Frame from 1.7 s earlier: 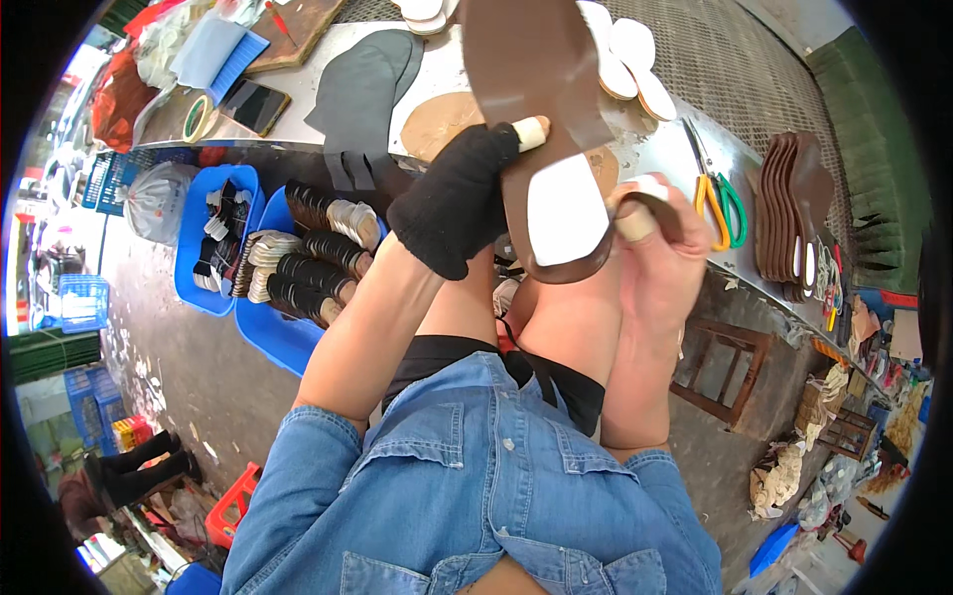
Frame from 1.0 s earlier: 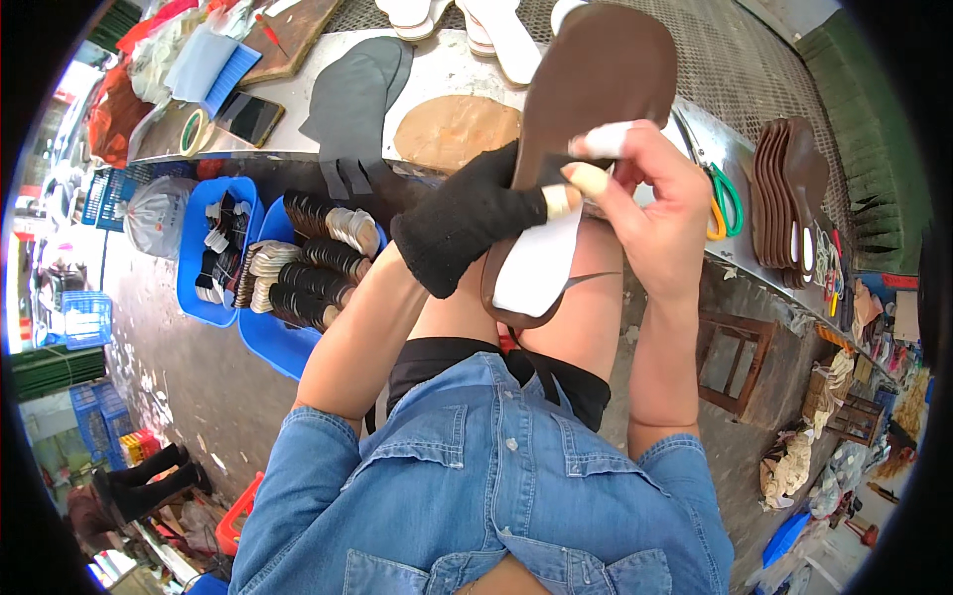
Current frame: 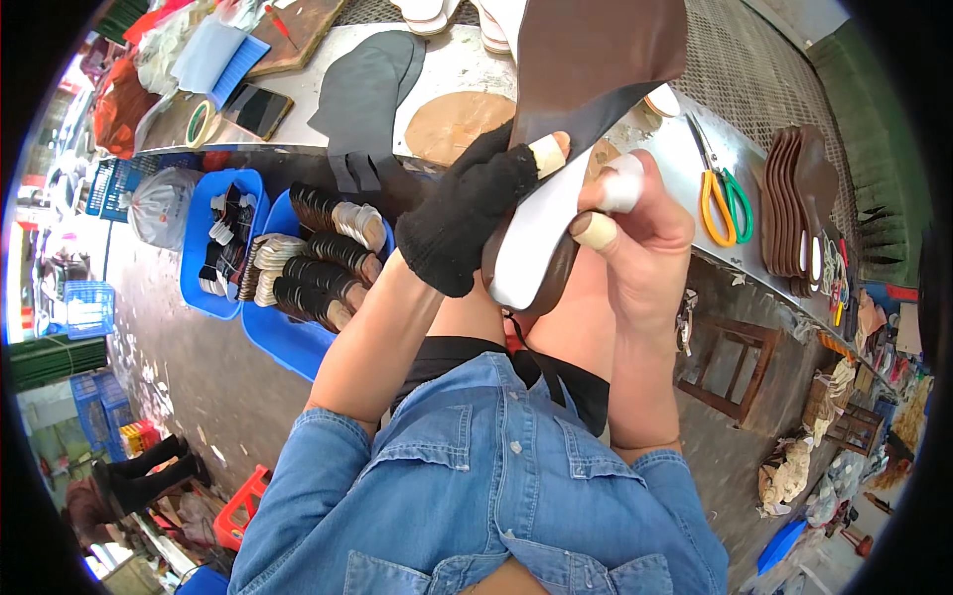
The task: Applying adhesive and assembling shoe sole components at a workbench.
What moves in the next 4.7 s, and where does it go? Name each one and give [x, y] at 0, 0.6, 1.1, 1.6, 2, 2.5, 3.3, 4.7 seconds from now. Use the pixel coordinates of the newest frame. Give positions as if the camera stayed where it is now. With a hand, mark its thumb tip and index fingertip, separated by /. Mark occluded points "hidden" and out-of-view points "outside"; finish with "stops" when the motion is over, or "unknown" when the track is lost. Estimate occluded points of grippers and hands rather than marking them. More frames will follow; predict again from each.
brown leather-covered insole: [569, 126] [549, 112] [527, 92] [520, 99] [445, 106] [420, 165] [347, 223] [355, 251]
yellow and green scissors: [718, 187] [718, 187] [718, 187] [718, 187] [718, 187] [718, 187] [714, 181] [540, 341]
left hand: [557, 142]/[572, 149] [521, 127]/[556, 136] [533, 117]/[541, 96] [555, 159]/[555, 147] [537, 156]/[542, 133] [545, 181]/[542, 134] [449, 243]/[430, 174] [445, 292]/[430, 242]
right hand: [565, 231]/[584, 195] [584, 259]/[564, 156] [583, 193]/[590, 187] [546, 198]/[579, 188] [593, 174]/[588, 195] [611, 176]/[588, 171] [728, 213]/[739, 198] [540, 376]/[567, 344]

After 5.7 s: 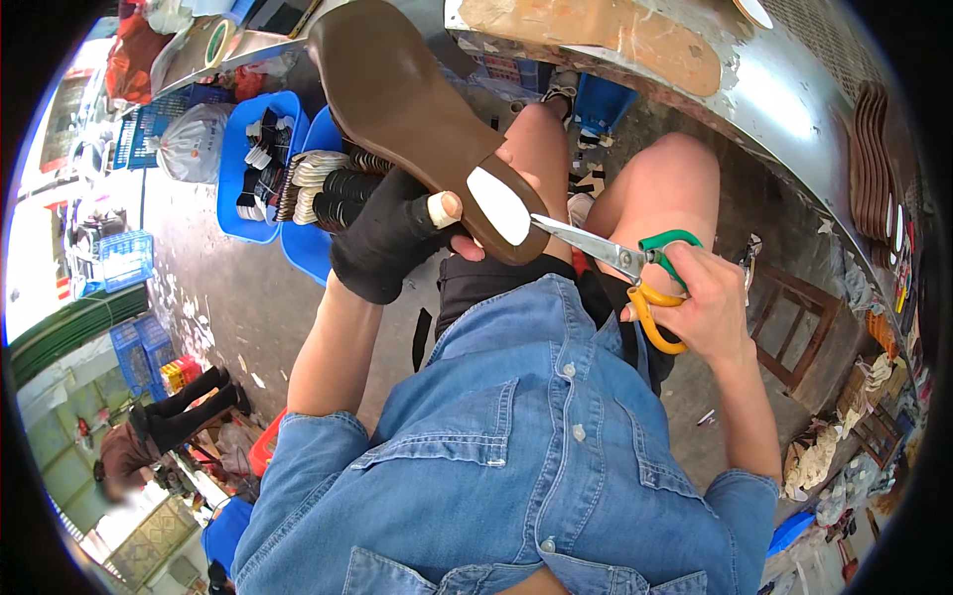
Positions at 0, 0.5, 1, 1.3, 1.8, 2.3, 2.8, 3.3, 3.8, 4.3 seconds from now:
brown leather-covered insole: [427, 131] [449, 130] [456, 123] [466, 63] outside [637, 27] [640, 44] [658, 24] [736, 80] [768, 92]
yellow and green scissors: [637, 268] [651, 283] [697, 239] [796, 113] [809, 87] stops
left hand: [461, 208]/[500, 152] [470, 203]/[515, 158] [449, 194]/[533, 142] [495, 182]/[572, 93] [615, 63]/[609, 43] [621, 30]/[630, 26] [628, 63]/[633, 49] [658, 75]/[650, 57] [708, 73]/[683, 73] [771, 106]/[746, 102]
right hand: [629, 306]/[667, 267] [639, 313]/[679, 285] [676, 281]/[707, 242] [797, 137]/[818, 128] [701, 109]/[706, 70] [702, 171]/[688, 151] [673, 113]/[666, 125] [699, 135]/[690, 116] [765, 50]/[732, 25] [791, 71]/[730, 34]

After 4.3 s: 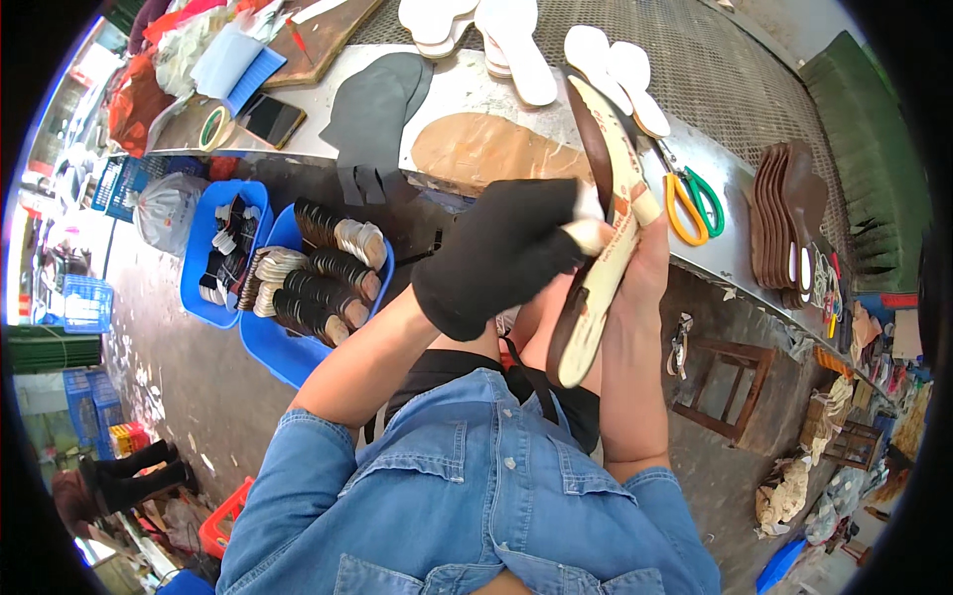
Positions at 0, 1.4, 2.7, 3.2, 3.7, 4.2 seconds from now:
brown leather-covered insole: [610, 223] [576, 141] [558, 186] [585, 206] [564, 202] [556, 208]
left hand: [597, 242]/[583, 240] [541, 215]/[549, 159] [555, 219]/[564, 196] [551, 207]/[554, 218] [521, 156]/[553, 157] [517, 173]/[545, 167]
right hand: [640, 195]/[595, 175] [584, 175]/[593, 162] [565, 173]/[588, 143] [595, 178]/[601, 151] [586, 185]/[589, 153] [567, 193]/[576, 165]

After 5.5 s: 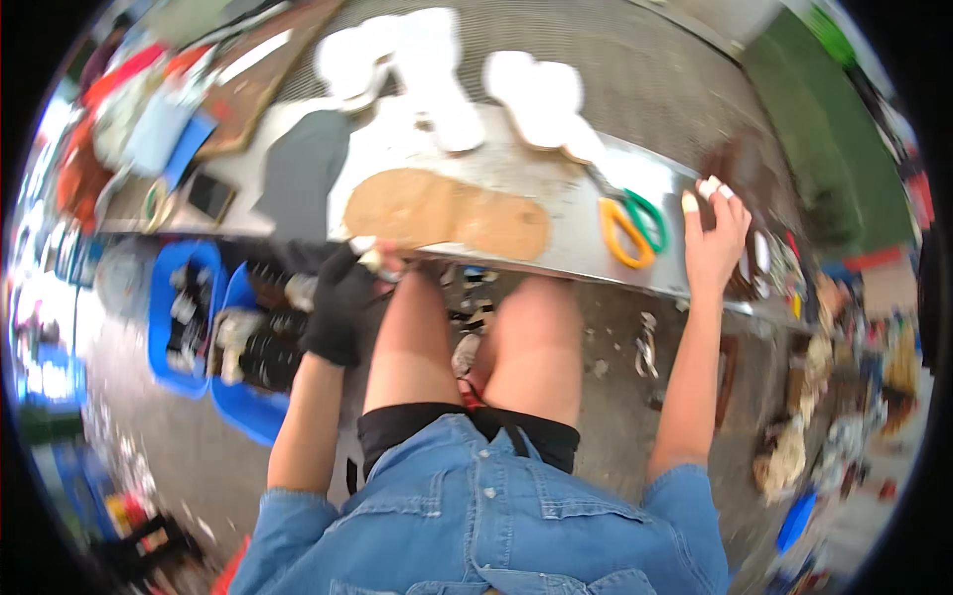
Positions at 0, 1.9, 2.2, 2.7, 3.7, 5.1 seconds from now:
dark grey leather cover piece: [302, 176] [462, 322] [475, 325] [472, 321] [497, 328] [504, 244]
left hand: [373, 256]/[388, 250] [454, 334]/[456, 300] [450, 322]/[458, 297] [468, 339]/[467, 301] [464, 323]/[472, 298] [491, 212]/[493, 223]
right hand: [689, 202]/[705, 190] [514, 328]/[520, 318] [545, 325]/[551, 315] [521, 336]/[525, 328] [594, 331]/[597, 316] [580, 143]/[597, 115]

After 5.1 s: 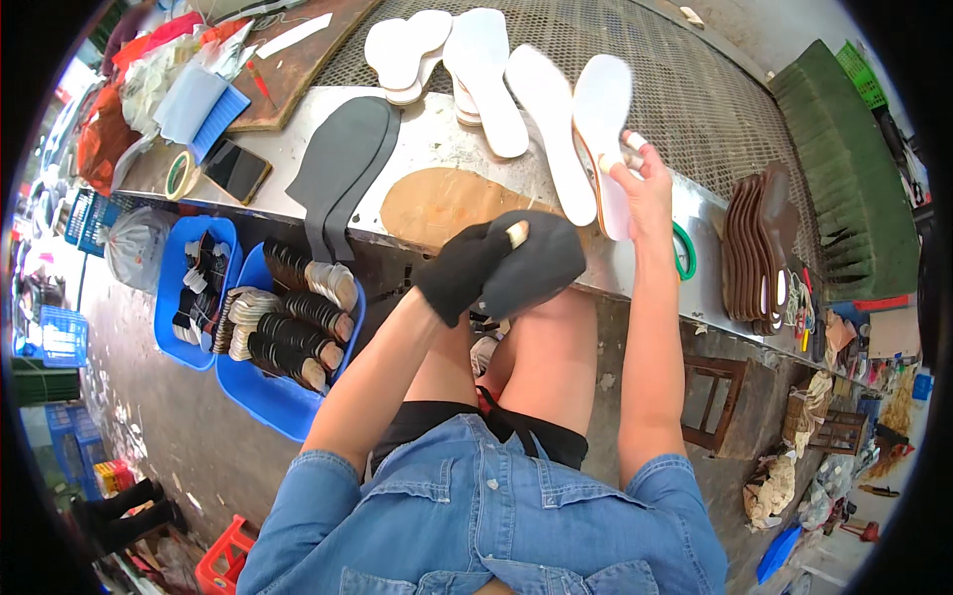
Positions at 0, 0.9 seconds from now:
dark grey leather cover piece: [532, 260] [496, 276]
white insole: [605, 137] [628, 145]
left hand: [520, 227]/[518, 236] [470, 261]/[475, 239]
right hand: [607, 163]/[624, 135] [548, 140]/[566, 140]

